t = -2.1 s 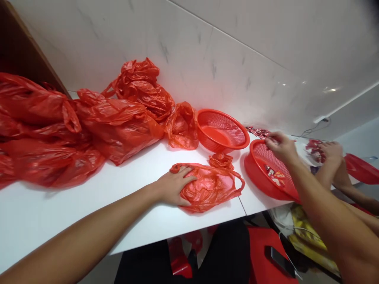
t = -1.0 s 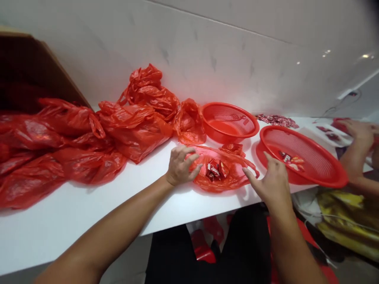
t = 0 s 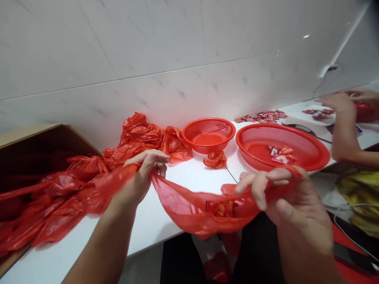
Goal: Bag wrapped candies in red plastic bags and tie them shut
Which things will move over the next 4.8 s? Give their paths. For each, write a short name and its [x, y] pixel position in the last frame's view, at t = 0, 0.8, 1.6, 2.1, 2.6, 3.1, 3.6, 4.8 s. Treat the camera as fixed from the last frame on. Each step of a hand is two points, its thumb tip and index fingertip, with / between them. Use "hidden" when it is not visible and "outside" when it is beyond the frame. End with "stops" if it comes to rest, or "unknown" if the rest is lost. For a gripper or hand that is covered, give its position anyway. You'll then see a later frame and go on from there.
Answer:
red plastic bag with long handles: [204, 211] [208, 240] [188, 233] [181, 222] [183, 248] [171, 247] hidden [81, 183]
small red plastic bag: [216, 161] [216, 161] [216, 161] [216, 161] [216, 161] [216, 161] [216, 161] [189, 162]
left hand: [156, 154]/[167, 161] [215, 208]/[217, 204] [205, 210]/[213, 203] [179, 191]/[181, 197] [186, 228]/[190, 229] [177, 231]/[179, 230] unknown
right hand: [279, 206]/[272, 183] [216, 201]/[210, 227] [212, 207]/[207, 202] [209, 199]/[207, 200] [196, 238]/[202, 255] [172, 233]/[173, 232] [222, 169]/[224, 163] [200, 151]/[199, 154]

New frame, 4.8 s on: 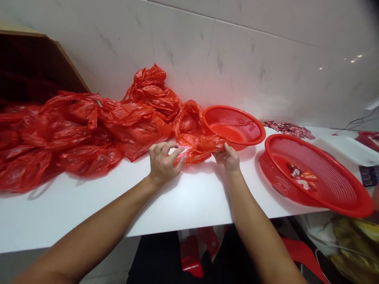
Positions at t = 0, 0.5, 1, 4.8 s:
small red plastic bag: [200, 148] [196, 163] [186, 159] [204, 176]
left hand: [184, 157]/[183, 153] [195, 172]/[191, 162] [190, 187]/[192, 162] [194, 178]/[189, 168]
right hand: [224, 142]/[220, 146] [218, 143]/[210, 148] [181, 177]/[177, 178] unknown

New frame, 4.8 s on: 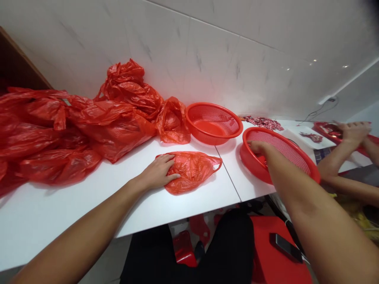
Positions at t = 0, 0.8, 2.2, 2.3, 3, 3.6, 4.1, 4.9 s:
small red plastic bag: [189, 171] [192, 174] [194, 175] [194, 173] [191, 171] [191, 173] [193, 173] [201, 175]
handful of wrapped candies: hidden [263, 123] [193, 173] [193, 173] [193, 173] [193, 173] [193, 173] [200, 172]
left hand: [180, 175]/[175, 166] [181, 178]/[176, 169] [174, 158]/[173, 154] [172, 157]/[172, 151] [165, 153]/[165, 144] [164, 151]/[164, 147] [166, 152]/[164, 148] [168, 140]/[166, 150]

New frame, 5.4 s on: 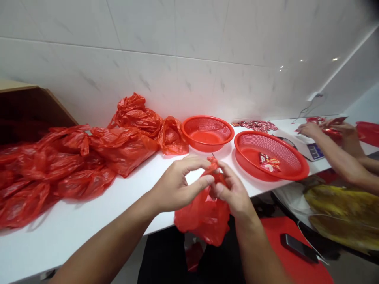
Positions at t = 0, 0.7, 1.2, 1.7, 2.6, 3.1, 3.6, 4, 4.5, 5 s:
small red plastic bag: [203, 211] [225, 218] [217, 199] [209, 195] [191, 184] [167, 205] outside stops
red plastic bag stuffed with spare bags: [172, 136] [172, 136] [172, 136] [172, 136] [172, 136] [172, 136] [172, 136] [172, 141] [189, 168] [194, 176]
left hand: [215, 179]/[220, 176] [212, 193]/[217, 185] [210, 186]/[211, 185] [212, 184]/[216, 177] [174, 184]/[178, 192] [166, 202]/[170, 196] [129, 150]/[132, 142] [182, 168]/[179, 163] [177, 201]/[179, 198] unknown
right hand: [212, 183]/[209, 160] [214, 189]/[203, 199] [220, 169]/[209, 178] [217, 182]/[215, 182] [210, 190]/[211, 200] [180, 209]/[180, 198] [197, 192]/[196, 193] [201, 189]/[199, 190] [182, 191]/[173, 187] [196, 199]/[193, 192]

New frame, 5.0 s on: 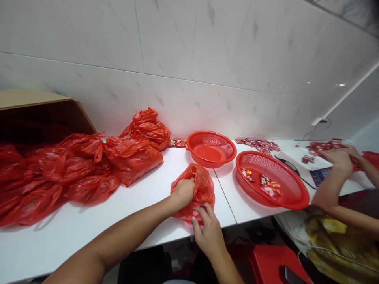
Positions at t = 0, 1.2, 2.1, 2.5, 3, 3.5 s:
red plastic bag stuffed with spare bags: [195, 192] [177, 159] stops
thin red plastic bag: hidden [153, 202] [198, 199] [198, 192] [202, 200] [203, 201]
right hand: [196, 216]/[193, 208] [177, 186]/[176, 179] [241, 185]/[234, 191] [244, 186]/[233, 177] [242, 190]/[224, 183] [208, 205]/[205, 205]

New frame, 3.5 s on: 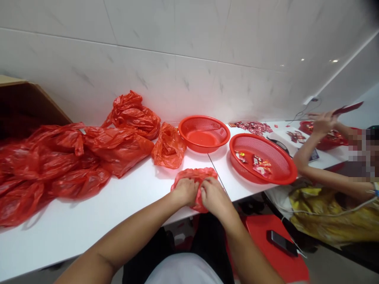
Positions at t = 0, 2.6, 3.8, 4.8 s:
thin red plastic bag: [197, 186] [194, 190] [189, 194] [203, 198]
handful of red and gold wrapped candies: [242, 158] [242, 158] [242, 158] [194, 192]
left hand: [198, 197]/[199, 186] [186, 204]/[188, 191] [177, 206]/[184, 195] [156, 184]/[159, 192]
right hand: [201, 190]/[198, 190] [252, 160]/[251, 160] [210, 183]/[214, 181] [257, 198]/[260, 208]

